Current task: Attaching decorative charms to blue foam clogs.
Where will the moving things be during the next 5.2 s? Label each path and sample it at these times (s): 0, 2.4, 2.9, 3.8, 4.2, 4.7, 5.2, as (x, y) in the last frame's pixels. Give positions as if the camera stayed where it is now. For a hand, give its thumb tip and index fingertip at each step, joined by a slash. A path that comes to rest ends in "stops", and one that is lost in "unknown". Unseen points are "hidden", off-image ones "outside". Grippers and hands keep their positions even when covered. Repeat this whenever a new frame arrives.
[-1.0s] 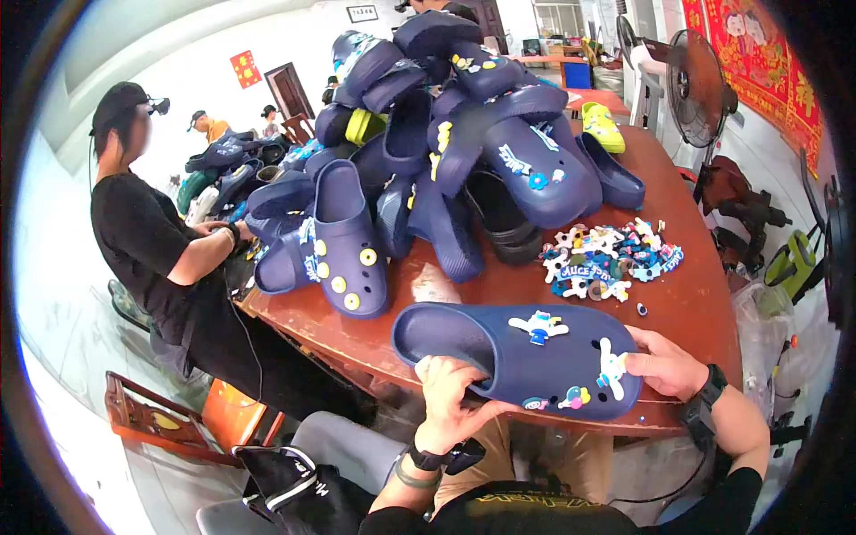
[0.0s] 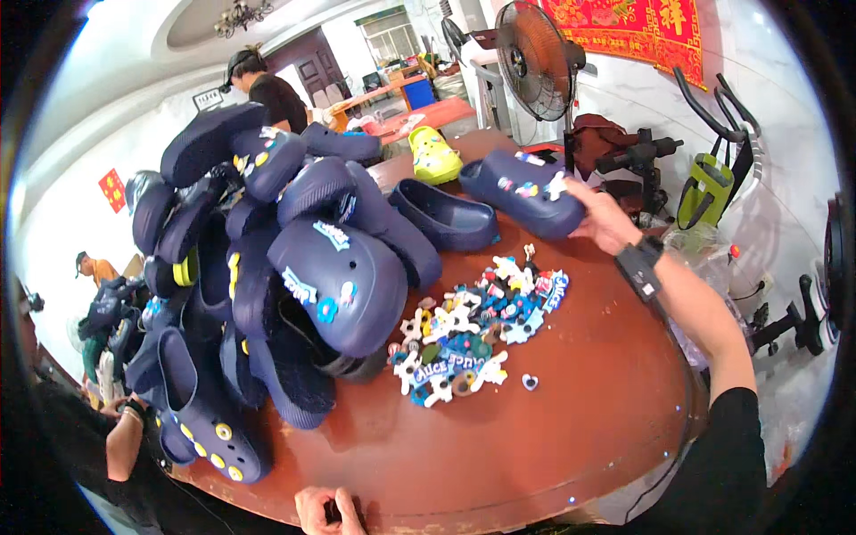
left hand: (340, 490)/(341, 498) outside outside unknown
right hand: (570, 182)/(557, 189) (557, 511)/(528, 514) (559, 494)/(539, 507) (545, 534)/outside outside outside outside

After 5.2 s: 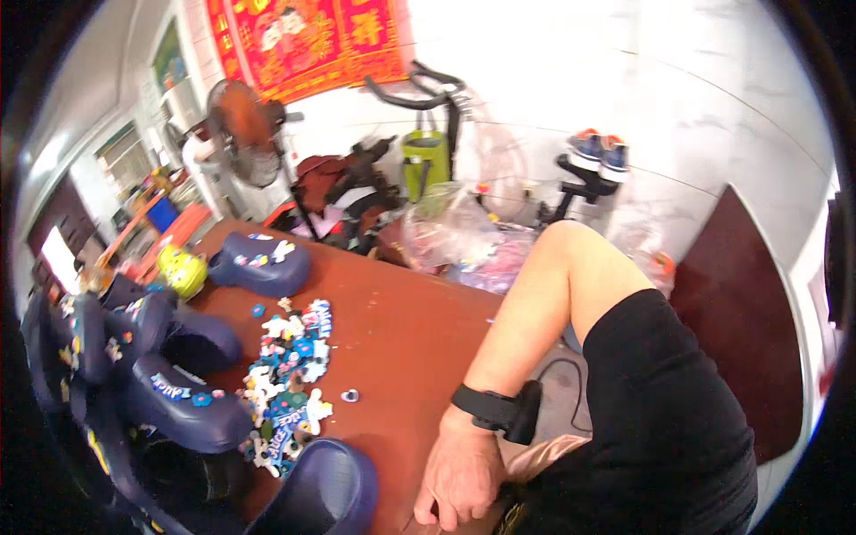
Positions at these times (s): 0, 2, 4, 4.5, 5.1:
red metal thermos: hidden (558, 403) (522, 449) (532, 382) (582, 443)
red thermos lid: hidden (600, 354) (528, 441) (401, 495) (398, 495)
left hand: outside outside (557, 462)/(509, 411) (443, 492)/(383, 474) (435, 491)/(379, 481)
right hand: (489, 510)/(479, 505) (566, 432)/(527, 408) (565, 477)/(495, 469) (570, 426)/(497, 377) (581, 447)/(557, 422)

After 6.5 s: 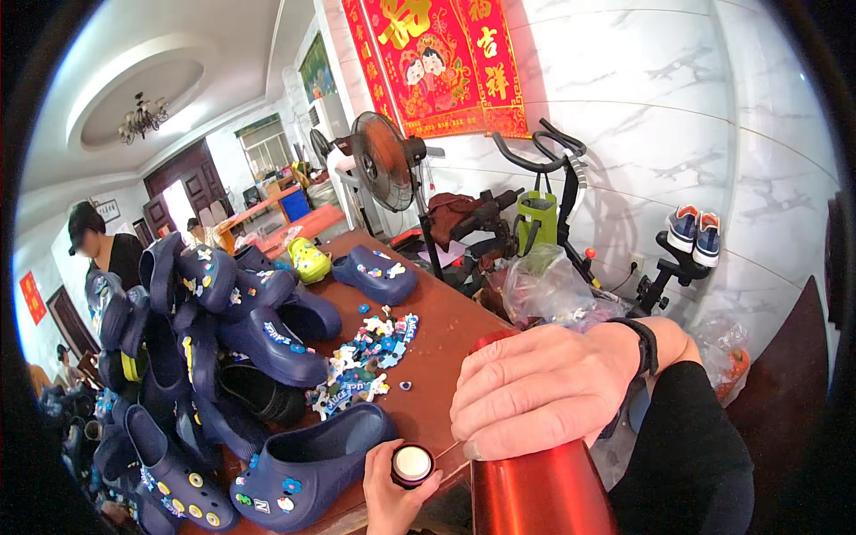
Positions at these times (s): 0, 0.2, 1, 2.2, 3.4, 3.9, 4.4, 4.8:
red metal thermos: (535, 461) (541, 455) (555, 442) (581, 403) (503, 457) (517, 463) (534, 449) (529, 452)
right hand: (552, 463)/(470, 446) (522, 451)/(480, 443) (540, 445)/(501, 425) (541, 409)/(528, 371) (492, 454)/(464, 409) (498, 460)/(469, 418) (515, 454)/(479, 422) unknown

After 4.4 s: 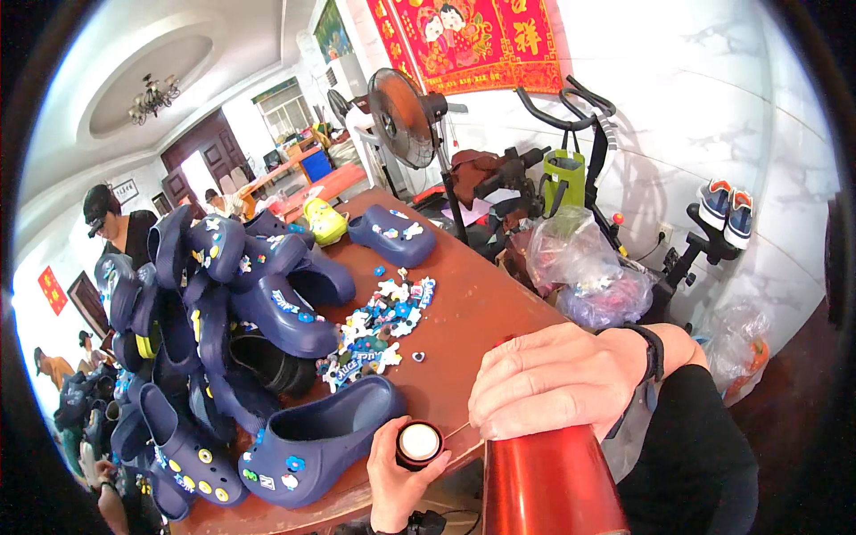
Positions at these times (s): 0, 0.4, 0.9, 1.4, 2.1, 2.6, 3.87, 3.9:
red metal thermos: (546, 461) (538, 471) (524, 485) (509, 501) (520, 492) (548, 452) (563, 447) (559, 446)
red thermos lid: (419, 444) (419, 445) (421, 444) (421, 445) (420, 447) (419, 447) (401, 443) (398, 443)
left hand: (446, 453)/(408, 423) (442, 453)/(409, 422) (435, 451)/(411, 422) (439, 450)/(412, 422) (440, 454)/(412, 424) (446, 458)/(411, 424) (430, 464)/(382, 424) (427, 464)/(379, 424)

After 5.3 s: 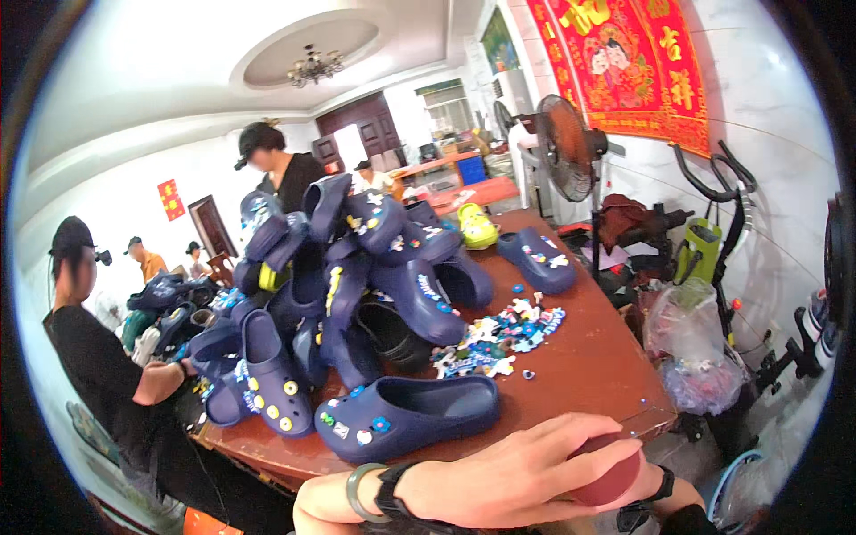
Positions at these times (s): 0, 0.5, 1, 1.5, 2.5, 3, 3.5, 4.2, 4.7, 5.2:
navy clog with blue flower charms: (405, 416) (405, 416) (405, 416) (405, 416) (405, 416) (405, 416) (405, 416) (403, 421) (397, 467) (430, 448)
red metal thermos: (605, 500) (589, 488) (529, 533) (726, 463) hidden hidden hidden hidden hidden hidden
red thermos lid: (605, 468) (597, 452) (529, 512) (750, 424) hidden hidden hidden hidden hidden hidden
white letter N charm: (341, 431) (341, 431) (341, 431) (341, 431) (341, 431) (341, 431) (341, 431) (340, 432) (338, 433) (455, 420)
green seahorse charm: (328, 419) (328, 419) (328, 419) (328, 419) (328, 419) (328, 419) (328, 419) (325, 419) (337, 411) (483, 430)
swirl lollipop charm: hidden hidden hidden hidden hidden hidden (328, 414) (340, 403) (349, 402) (420, 430)
left hand: (581, 513)/(631, 444) (578, 510)/(599, 421) outside/(574, 505) (532, 476)/(544, 430) (527, 478)/(551, 450) (522, 480)/(547, 456) (530, 490)/(552, 460) (516, 457)/(508, 451) (397, 503)/(349, 455) (370, 449)/(379, 408)
right hand: (563, 513)/(554, 469) (559, 506)/(572, 437) outside/(522, 487) (694, 479)/(746, 426) unknown

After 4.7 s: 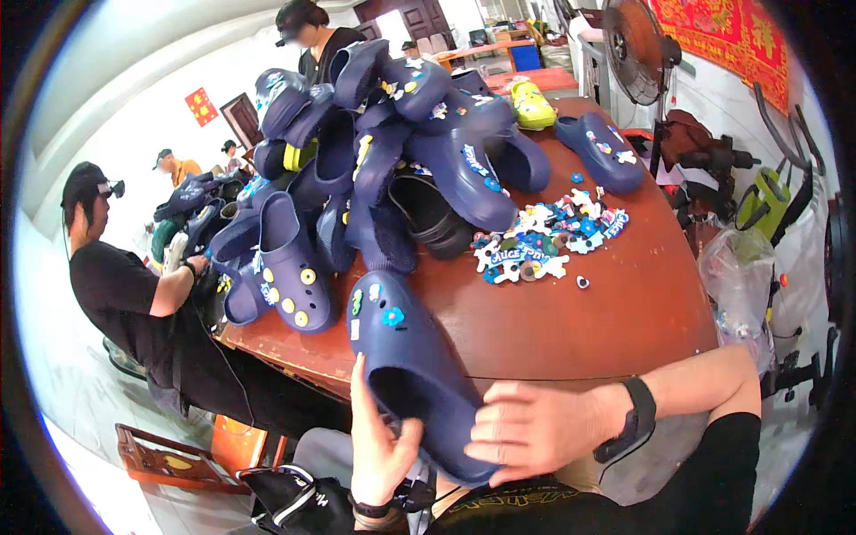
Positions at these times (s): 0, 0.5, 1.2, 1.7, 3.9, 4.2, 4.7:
navy clog with blue flower charms: (417, 374) (463, 354) (476, 354) (479, 350) (491, 328) (488, 329) (481, 330)
white letter N charm: (356, 329) (490, 324) (536, 324) hidden hidden hidden hidden
green seahorse charm: (357, 302) (520, 340) (573, 350) hidden hidden hidden hidden
swirl lollipop charm: (374, 290) (450, 328) (565, 379) (563, 371) hidden hidden hidden
left hand: (411, 419)/(364, 358) (389, 351)/(403, 302) (486, 396)/(442, 394) (482, 382)/(430, 362) (471, 342)/(433, 349) (467, 350)/(427, 353) (478, 377)/(440, 378)
right hand: (496, 467)/(477, 435) (515, 389)/(501, 308) (518, 344)/(504, 310) (528, 311)/(528, 313) (540, 287)/(526, 283) (544, 266)/(539, 272) (521, 312)/(508, 278)

